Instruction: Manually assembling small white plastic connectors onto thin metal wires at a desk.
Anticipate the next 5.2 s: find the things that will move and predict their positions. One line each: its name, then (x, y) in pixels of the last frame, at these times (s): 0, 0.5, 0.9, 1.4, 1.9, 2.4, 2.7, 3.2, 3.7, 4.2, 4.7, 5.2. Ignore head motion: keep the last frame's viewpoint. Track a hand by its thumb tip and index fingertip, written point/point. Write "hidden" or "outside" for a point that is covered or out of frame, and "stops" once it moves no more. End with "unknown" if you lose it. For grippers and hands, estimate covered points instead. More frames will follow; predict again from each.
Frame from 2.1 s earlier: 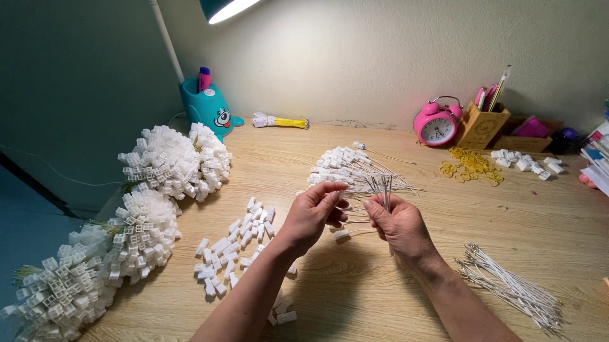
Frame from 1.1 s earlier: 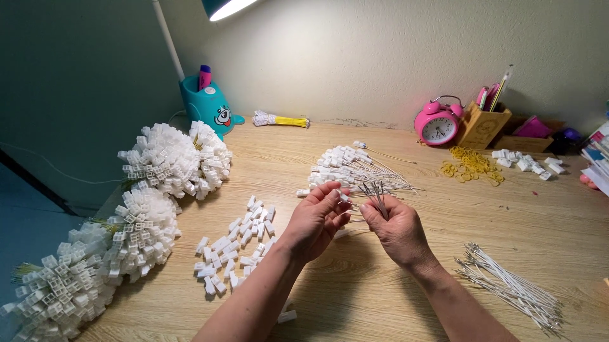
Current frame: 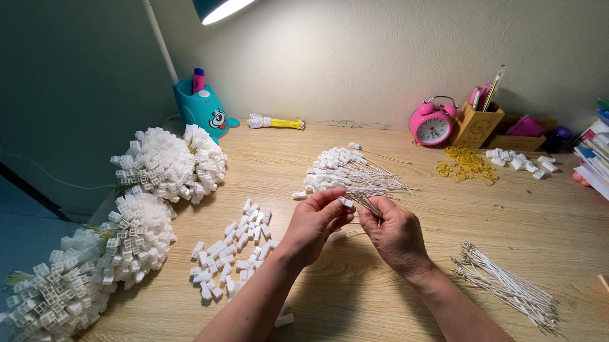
bunch of thin metal-tipped wires: (372, 208) (366, 210) (434, 183) (426, 186) (377, 210) (372, 203) (377, 199) (360, 205) (362, 193) (365, 193) (362, 200) (366, 201)
small white plastic connector: hidden hidden hidden hidden hidden hidden hidden (346, 209) (340, 201) (326, 199) stops
left hand: (342, 203)/(344, 193) (344, 203)/(346, 194) (338, 209)/(338, 199) (345, 211)/(344, 211) (278, 203)/(269, 198) (277, 214)/(265, 206) (275, 214)/(264, 213) (347, 198)/(347, 195) (335, 193)/(337, 198) (323, 196)/(325, 188) stops
right hand: (361, 211)/(365, 216) (360, 210)/(359, 215) (418, 176)/(405, 178) (418, 179)/(407, 177) (366, 207)/(357, 206) (357, 203)/(351, 206) (360, 201)/(360, 204) (350, 205)/(352, 212) (347, 196)/(347, 201) (355, 197)/(354, 204) (351, 202)/(352, 211) (351, 205)/(355, 209)

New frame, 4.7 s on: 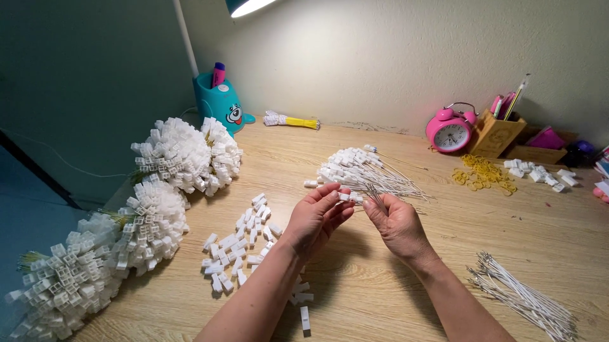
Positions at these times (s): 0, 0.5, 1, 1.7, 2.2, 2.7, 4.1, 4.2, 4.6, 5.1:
bunch of thin metal-tipped wires: (378, 200) (382, 202) (381, 205) (384, 203) (383, 204) (383, 204) (436, 187) (426, 188) (401, 198) (382, 197)
small white plastic connector: (344, 197) (345, 198) (347, 200) (342, 199) (346, 201) (348, 201) (325, 192) hidden hidden hidden
left hand: (337, 192)/(339, 185) (339, 195)/(341, 188) (340, 197)/(342, 189) (336, 197)/(339, 189) (338, 197)/(342, 189) (340, 197)/(344, 190) (332, 198)/(333, 181) (312, 190)/(314, 171) (265, 197)/(258, 197) (306, 180)/(311, 179)
right hand: (367, 202)/(367, 211) (366, 205)/(369, 209) (366, 206)/(366, 208) (369, 211)/(371, 213) (367, 211)/(370, 212) (367, 210)/(369, 211) (422, 178)/(409, 181) (421, 183)/(408, 184) (397, 189)/(386, 191) (377, 198)/(368, 201)

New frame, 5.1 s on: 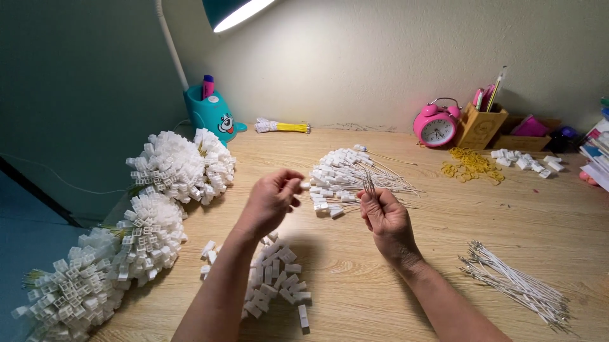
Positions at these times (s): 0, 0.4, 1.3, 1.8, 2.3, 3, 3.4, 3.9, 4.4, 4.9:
bunch of thin metal-tipped wires: (371, 193) (356, 201) (363, 195) (378, 193) (372, 201) (370, 204) (366, 206) (406, 181) (379, 185) (373, 187)
small white plastic connector: (304, 185) (345, 199) (345, 197) (339, 199) (339, 201) (343, 209) (345, 209) (337, 210) (319, 211) (319, 211)
left hand: (297, 182)/(303, 180) (343, 193)/(345, 190) (340, 193)/(343, 197) (334, 195)/(342, 190) (333, 195)/(338, 192) (342, 198)/(348, 201) (345, 198)/(349, 201) (335, 196)/(338, 196) (291, 218)/(294, 210) (294, 249)/(286, 241)
right hand: (366, 194)/(358, 198) (354, 201)/(353, 211) (359, 198)/(354, 204) (366, 195)/(367, 206) (362, 205)/(364, 212) (362, 211)/(362, 215) (357, 211)/(357, 217) (395, 177)/(386, 182) (377, 187)/(372, 195) (370, 192)/(366, 200)

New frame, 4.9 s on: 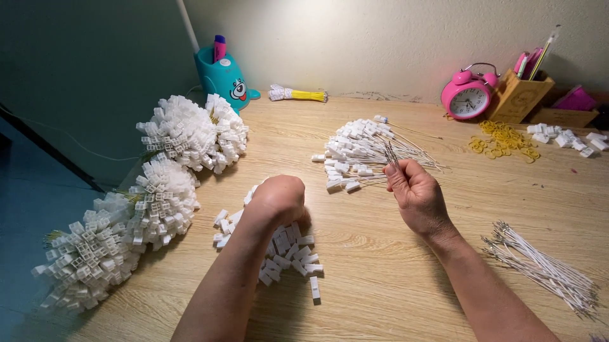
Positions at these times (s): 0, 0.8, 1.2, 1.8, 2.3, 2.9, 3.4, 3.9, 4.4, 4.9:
bunch of thin metal-tipped wires: (394, 161) (373, 175) (376, 173) (383, 171) (387, 175) (383, 180) (425, 152) (410, 155) (401, 154) (391, 159)
small white plastic connector: hidden (362, 179) (360, 181) (353, 174) (357, 177) (362, 180) (348, 183) stops
left hand: (307, 222)/(298, 215) (362, 177)/(362, 177) (360, 173)/(360, 175) (346, 167)/(350, 161) (350, 170)/(351, 162) (357, 171)/(355, 167) (350, 175)/(349, 164) (274, 178)/(268, 174) (277, 190)/(275, 190) (282, 183)/(280, 185)
right hand: (391, 166)/(386, 175) (369, 178)/(374, 195) (371, 179)/(373, 193) (377, 178)/(380, 188) (377, 183)/(379, 188) (374, 183)/(372, 186) (412, 153)/(405, 155) (406, 159)/(396, 166) (398, 161)/(389, 168) (389, 167)/(381, 172)

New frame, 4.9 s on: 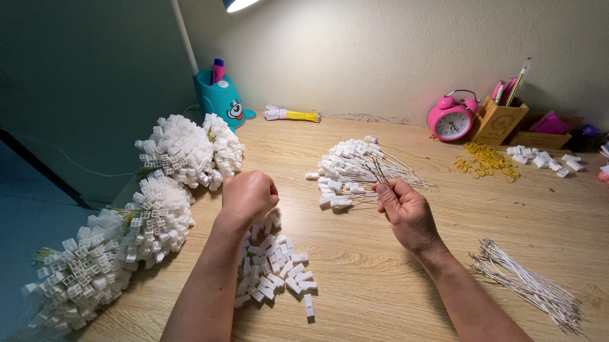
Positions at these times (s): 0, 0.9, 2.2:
bunch of thin metal-tipped wires: (382, 178) (371, 188) (375, 186)
small white plastic connector: hidden (320, 188) (340, 185)
left hand: (277, 201)/(275, 202) (324, 178)/(325, 174) (334, 180)/(339, 175)
right hand: (380, 185)/(372, 190) (370, 189)/(369, 204) (370, 195)/(375, 206)

